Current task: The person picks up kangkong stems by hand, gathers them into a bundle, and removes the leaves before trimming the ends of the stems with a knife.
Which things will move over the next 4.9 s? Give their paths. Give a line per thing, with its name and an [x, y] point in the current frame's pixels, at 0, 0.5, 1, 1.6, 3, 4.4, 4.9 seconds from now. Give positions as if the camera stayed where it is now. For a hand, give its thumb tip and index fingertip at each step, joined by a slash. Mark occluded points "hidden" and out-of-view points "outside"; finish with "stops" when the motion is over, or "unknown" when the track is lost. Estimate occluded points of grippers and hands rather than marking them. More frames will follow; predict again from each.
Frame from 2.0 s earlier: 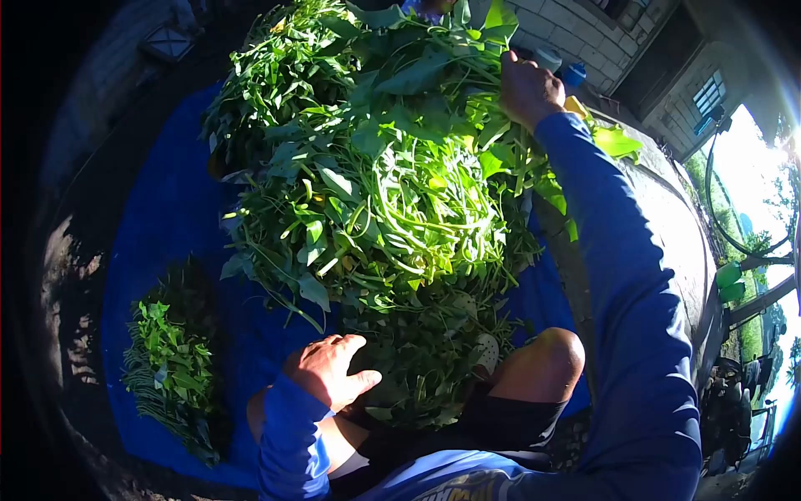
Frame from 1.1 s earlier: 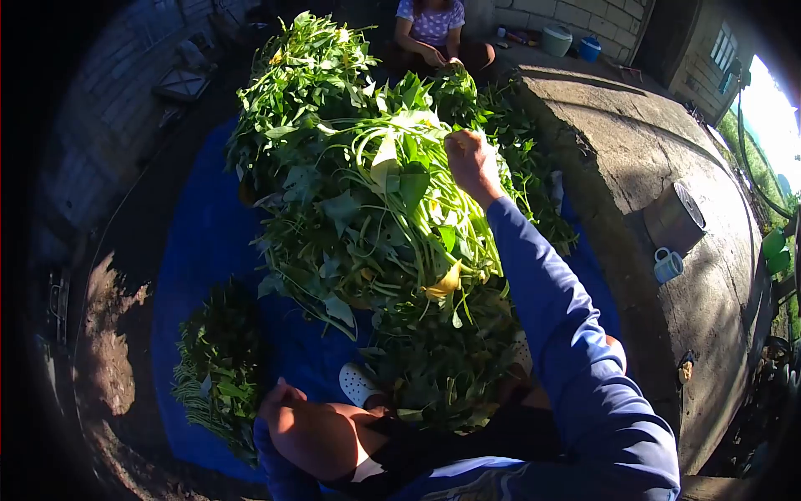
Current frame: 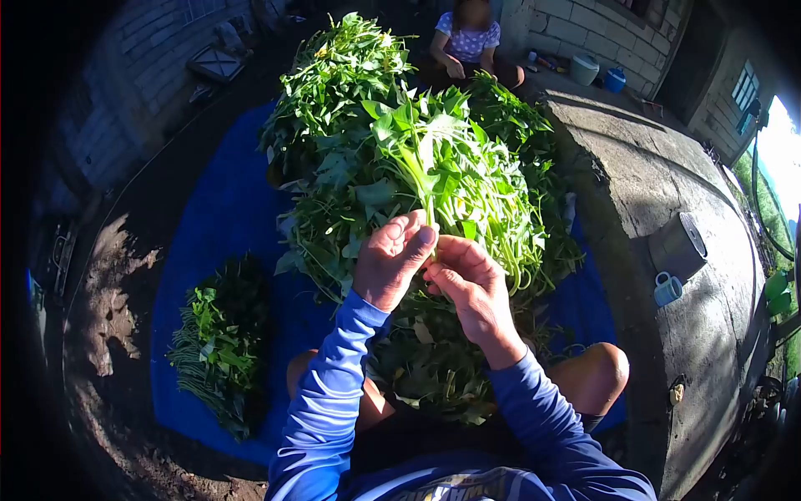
bundle of kangkong stems: [423, 188] [423, 204] [383, 206] [381, 215] [366, 206] [408, 247] [366, 241]
left hand: [428, 225]/[435, 240] [429, 255]/[435, 256] [385, 221]/[395, 226] [364, 224]/[389, 231] [355, 219]/[374, 224] [408, 268]/[417, 272] [364, 224]/[377, 234]
right hand: [436, 268]/[434, 242] [430, 270]/[431, 240] [466, 307]/[437, 270] [454, 290]/[447, 284] [523, 169]/[514, 169] [433, 281]/[428, 271] [463, 308]/[462, 299]

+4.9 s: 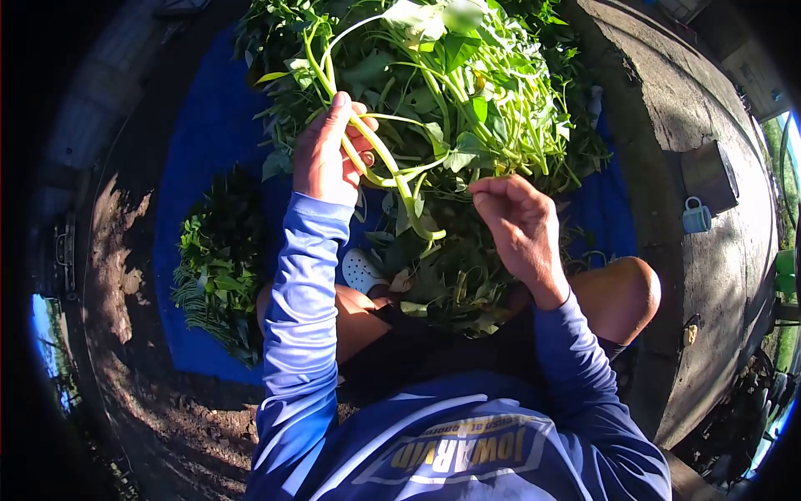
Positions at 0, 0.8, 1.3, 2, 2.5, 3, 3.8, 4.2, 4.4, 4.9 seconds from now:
bundle of kangkong stems: [340, 119] [334, 121] [308, 129] [280, 132] [273, 117] [253, 120] [355, 116] [257, 126] [259, 134] [248, 139]
left hand: [335, 97]/[356, 109] [324, 108]/[343, 121] [294, 108]/[315, 113] [263, 111]/[282, 121] [268, 106]/[292, 120] [253, 123]/[274, 134] [347, 138]/[378, 138] [273, 123]/[292, 150] [281, 122]/[297, 148] [261, 127]/[278, 144]
right hand: [477, 202]/[475, 190] [420, 235]/[423, 235] [419, 245]/[406, 226] [455, 97]/[460, 88] outside outside [399, 177]/[393, 158] [463, 92]/[463, 75] [451, 81]/[452, 59] [451, 21]/[444, 32]

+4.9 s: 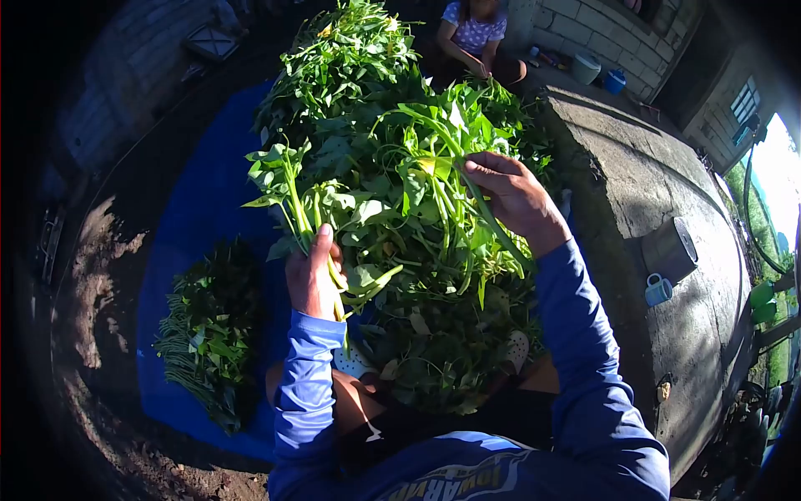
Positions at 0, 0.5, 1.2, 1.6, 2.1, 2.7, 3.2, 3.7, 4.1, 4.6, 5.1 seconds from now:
bundle of kangkong stems: [308, 232] [308, 233] [339, 241] [300, 235] [307, 228] [345, 228] [370, 255] [340, 246] [324, 239] [319, 243] [351, 245]
left hand: [323, 226]/[330, 242] [328, 231]/[330, 250] [360, 245]/[365, 260] [324, 225]/[332, 238] [327, 226]/[334, 237] [366, 265]/[372, 261] [401, 273]/[395, 286] [354, 249]/[359, 270] [343, 238]/[345, 258] [340, 237]/[346, 257] [373, 262]/[385, 260]
right hand: [470, 167]/[461, 170] [487, 182]/[484, 169] [415, 268]/[411, 261] [436, 185]/[441, 185] [499, 118]/[493, 108] [380, 226]/[382, 212] [408, 241]/[390, 213] [465, 191]/[465, 185] [442, 201]/[462, 191] [492, 189]/[474, 191] [409, 287]/[401, 274]

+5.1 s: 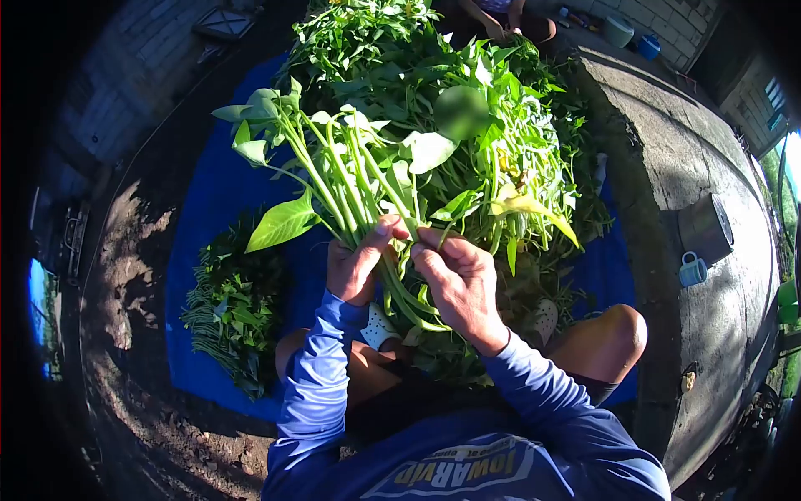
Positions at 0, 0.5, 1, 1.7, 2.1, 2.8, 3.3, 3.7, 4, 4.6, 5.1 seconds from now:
bundle of kangkong stems: [357, 207] [343, 206] [327, 218] [314, 219] [329, 215] [316, 201] [300, 204] [343, 218] [378, 226] [339, 206] [314, 205]
left hand: [381, 225]/[396, 222] [355, 194]/[366, 205] [308, 199]/[328, 219] [308, 191]/[327, 210] [327, 193]/[340, 217] [336, 192]/[345, 210] [326, 201]/[337, 220] [364, 227]/[375, 220] [398, 233]/[401, 233] [365, 221]/[371, 220] [349, 226]/[346, 212]
right hand: [420, 252]/[412, 237] [411, 315]/[415, 302] [466, 298]/[459, 284] [456, 336]/[450, 319] [438, 322]/[440, 316] [476, 151]/[487, 151] [476, 200]/[476, 182] [422, 283]/[422, 267] [424, 281]/[420, 265] [476, 155]/[481, 142] [463, 186]/[467, 161]

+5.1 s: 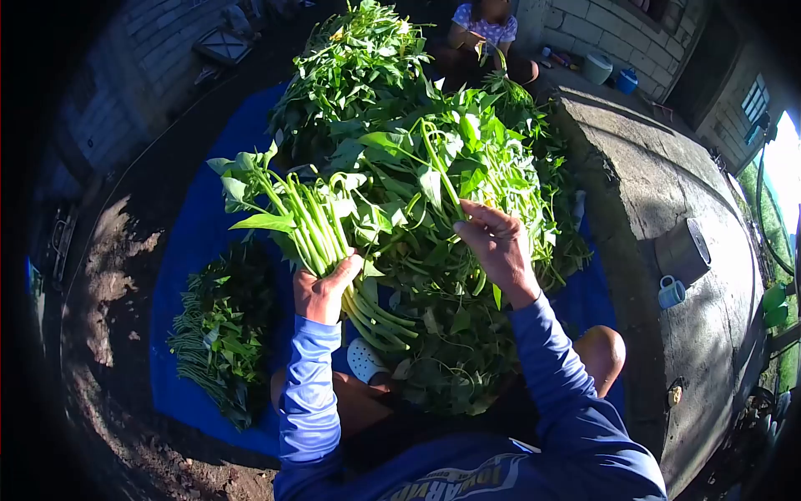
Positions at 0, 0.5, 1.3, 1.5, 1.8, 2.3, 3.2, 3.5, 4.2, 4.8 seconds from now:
bundle of kangkong stems: [320, 240] [357, 246] [432, 293] [438, 305] [448, 284] [405, 243] [388, 250] [408, 244] [397, 248] [388, 222]
left hand: [352, 262]/[349, 249] [388, 279]/[386, 271] [439, 338]/[440, 317] [437, 351]/[442, 340] [404, 277]/[383, 250] [429, 255]/[416, 255] [401, 242]/[400, 265] [410, 245]/[407, 264] [397, 239]/[389, 274] [388, 229]/[388, 258]
right hand: [457, 227]/[460, 205] [424, 269]/[416, 245] [460, 306]/[423, 274] [450, 300]/[435, 287] [464, 277]/[461, 263] [419, 207]/[403, 194] [446, 331]/[437, 329] [461, 291]/[461, 270] [463, 359]/[464, 349] [510, 225]/[519, 230]

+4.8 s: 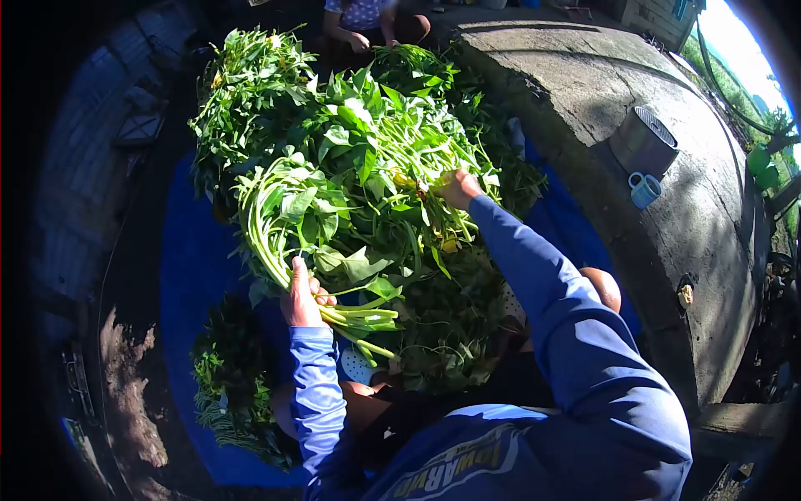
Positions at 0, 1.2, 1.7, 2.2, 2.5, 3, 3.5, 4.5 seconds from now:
bundle of kangkong stems: [290, 250] [289, 269] [326, 267] [324, 267] [318, 265] [318, 266] [324, 267] [321, 280]
left hand: [292, 257]/[306, 283] [308, 276]/[314, 293] [352, 274]/[351, 276] [348, 276]/[354, 284] [342, 273]/[347, 290] [347, 277]/[337, 282] [352, 275]/[344, 282] [337, 288]/[351, 302]
right hand: [435, 187]/[447, 188] [427, 192]/[419, 166] [365, 297]/[350, 277] [368, 305]/[356, 280] [382, 274]/[376, 247] [421, 185]/[417, 165] [413, 202]/[411, 181] [367, 307]/[363, 286]

